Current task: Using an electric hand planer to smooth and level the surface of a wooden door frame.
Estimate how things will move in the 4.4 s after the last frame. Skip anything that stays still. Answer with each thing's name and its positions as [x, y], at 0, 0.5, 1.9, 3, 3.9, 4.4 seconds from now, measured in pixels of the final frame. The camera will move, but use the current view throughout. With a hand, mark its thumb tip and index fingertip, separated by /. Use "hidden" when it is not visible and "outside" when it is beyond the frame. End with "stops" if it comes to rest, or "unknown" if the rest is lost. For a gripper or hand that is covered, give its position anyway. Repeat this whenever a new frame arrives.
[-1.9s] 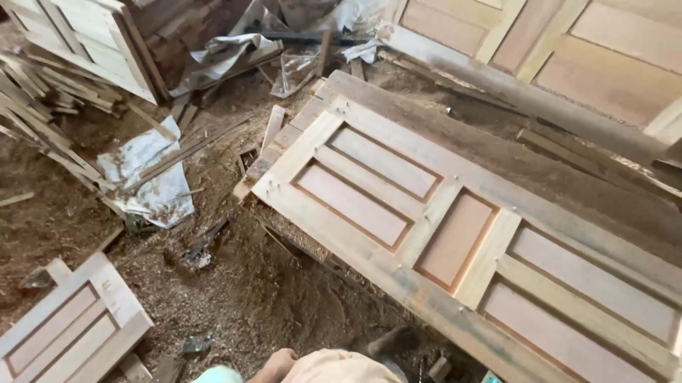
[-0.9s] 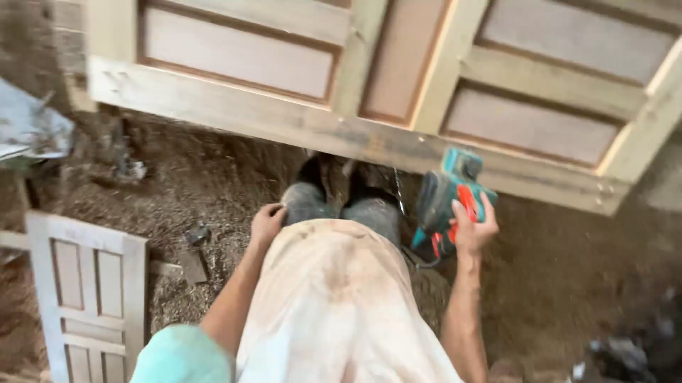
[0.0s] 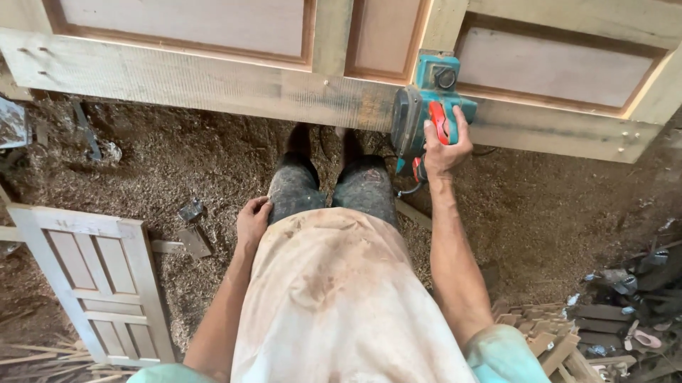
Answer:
teal and red electric hand planer: [432, 112] [430, 112] [461, 84] outside outside [457, 80]
left hand: [271, 203]/[267, 197] [272, 202]/[268, 196] outside outside outside outside
right hand: [431, 123]/[456, 107] [425, 124]/[452, 109] [465, 99]/[494, 82] outside outside [458, 100]/[484, 88]

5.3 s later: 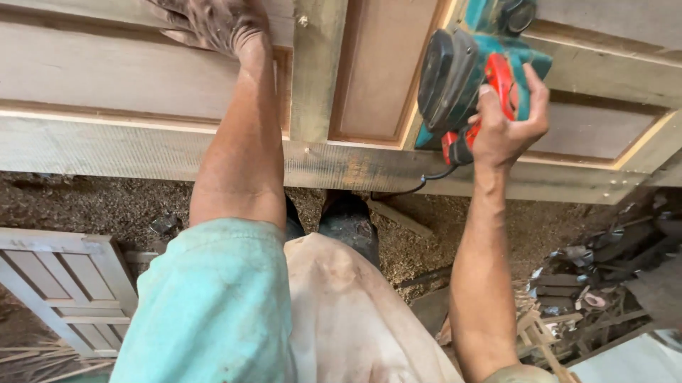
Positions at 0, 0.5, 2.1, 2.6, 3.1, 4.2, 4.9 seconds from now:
teal and red electric hand planer: [480, 72] outside [288, 163] [287, 135] [298, 55] outside [338, 50]
right hand: [489, 89]/[525, 67] outside [281, 194]/[311, 178] [283, 174]/[313, 157] [303, 76]/[341, 49] outside [336, 77]/[385, 47]

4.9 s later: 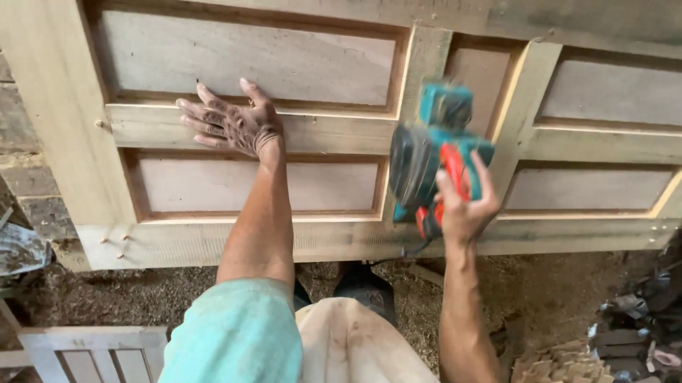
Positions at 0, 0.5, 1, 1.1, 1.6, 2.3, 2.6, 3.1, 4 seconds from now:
teal and red electric hand planer: [439, 154] [415, 219] [434, 111] [437, 85] [465, 60] [406, 207] [421, 112] [444, 62] [422, 198]
left hand: [244, 78]/[195, 84] [254, 77]/[188, 95] [253, 75]/[200, 84] [250, 77]/[199, 82] [252, 75]/[198, 82] [242, 93]/[202, 90] [252, 78]/[201, 83] [249, 73]/[194, 80] [245, 68]/[200, 78]
right hand: [441, 173]/[474, 150] [418, 248]/[437, 232] [443, 122]/[469, 101] [450, 91]/[477, 68] [487, 61]/[531, 29] [409, 239]/[432, 222] [428, 127]/[459, 103] [459, 76]/[501, 43] [407, 219]/[435, 202]

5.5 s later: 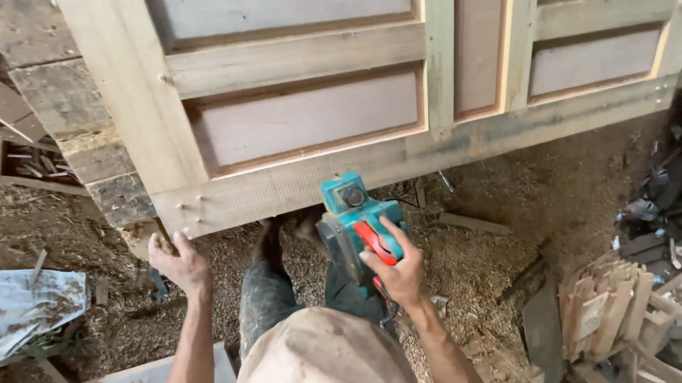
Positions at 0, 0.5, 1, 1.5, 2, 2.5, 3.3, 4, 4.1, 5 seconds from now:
teal and red electric hand planer: [358, 229] [402, 254] [338, 263] [248, 256] [241, 241] [248, 257] [258, 229] [237, 228] [240, 220] [236, 234]
large five-panel wooden door: [477, 43] [481, 77] [341, 136] stops
left hand: [178, 230]/[155, 232] [182, 230]/[183, 236] [240, 297]/[225, 290] [225, 335]/[233, 334] [217, 339]/[229, 339] [220, 338]/[233, 339] [214, 340]/[227, 340] [215, 334]/[228, 335] stops
right hand: [362, 259]/[381, 221] [397, 283]/[415, 250] [343, 287]/[358, 256] [257, 279]/[269, 250] [254, 271]/[268, 240] [259, 285]/[271, 257] [275, 254]/[284, 223] [255, 256]/[265, 226] [259, 249]/[270, 217] [253, 263]/[260, 235]

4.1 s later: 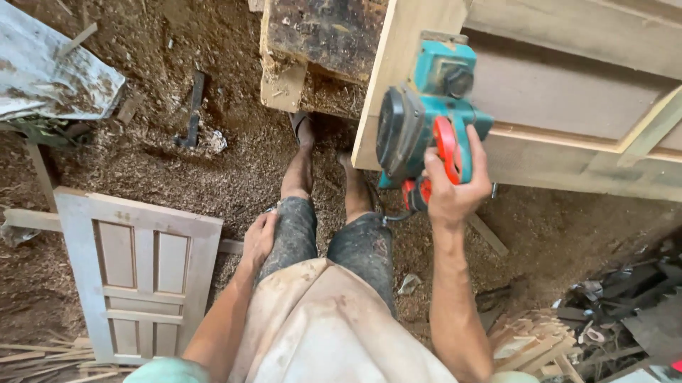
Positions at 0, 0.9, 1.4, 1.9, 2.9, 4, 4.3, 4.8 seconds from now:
teal and red electric hand planer: [432, 112] [407, 124] [450, 162] [394, 157] [412, 164] [436, 120] [452, 203] [477, 74]
left hand: [275, 206]/[276, 212] [277, 204]/[279, 210] [277, 199]/[280, 203] [279, 200]/[282, 204] [282, 198]/[284, 202] [258, 154]/[264, 149] outside outside
right hand: [432, 155]/[470, 129] [404, 164]/[436, 140] [457, 194]/[494, 169] [390, 195]/[420, 172] [409, 199]/[440, 176] [421, 169]/[462, 139] [450, 225]/[482, 206] [473, 112]/[515, 86]

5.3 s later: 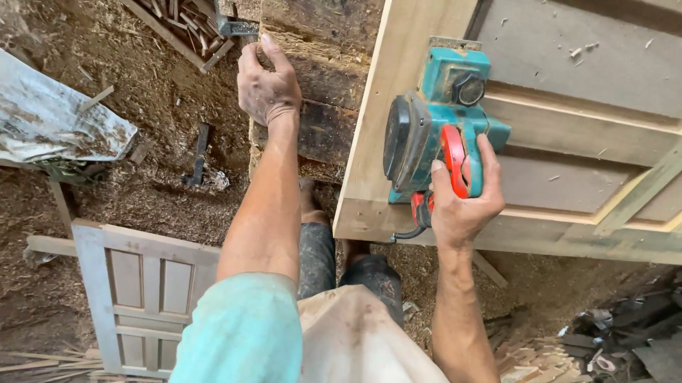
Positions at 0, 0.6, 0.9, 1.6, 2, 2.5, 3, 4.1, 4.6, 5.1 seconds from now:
teal and red electric hand planer: [443, 126] [419, 171] [452, 107] [365, 256] [384, 178] [482, 143] outside outside outside outside
left hand: [263, 40]/[265, 49] [260, 46]/[263, 53] [261, 48]/[264, 53] [274, 65]/[267, 67] [274, 58]/[268, 56] [282, 48]/[272, 60] [279, 44]/[268, 50] [274, 40]/[276, 56] stops
right hand: [440, 162]/[482, 139] [417, 207]/[454, 185] [451, 136]/[510, 109] [358, 287]/[388, 272] [376, 215]/[415, 192] [476, 184]/[521, 134] outside [640, 2]/outside outside outside

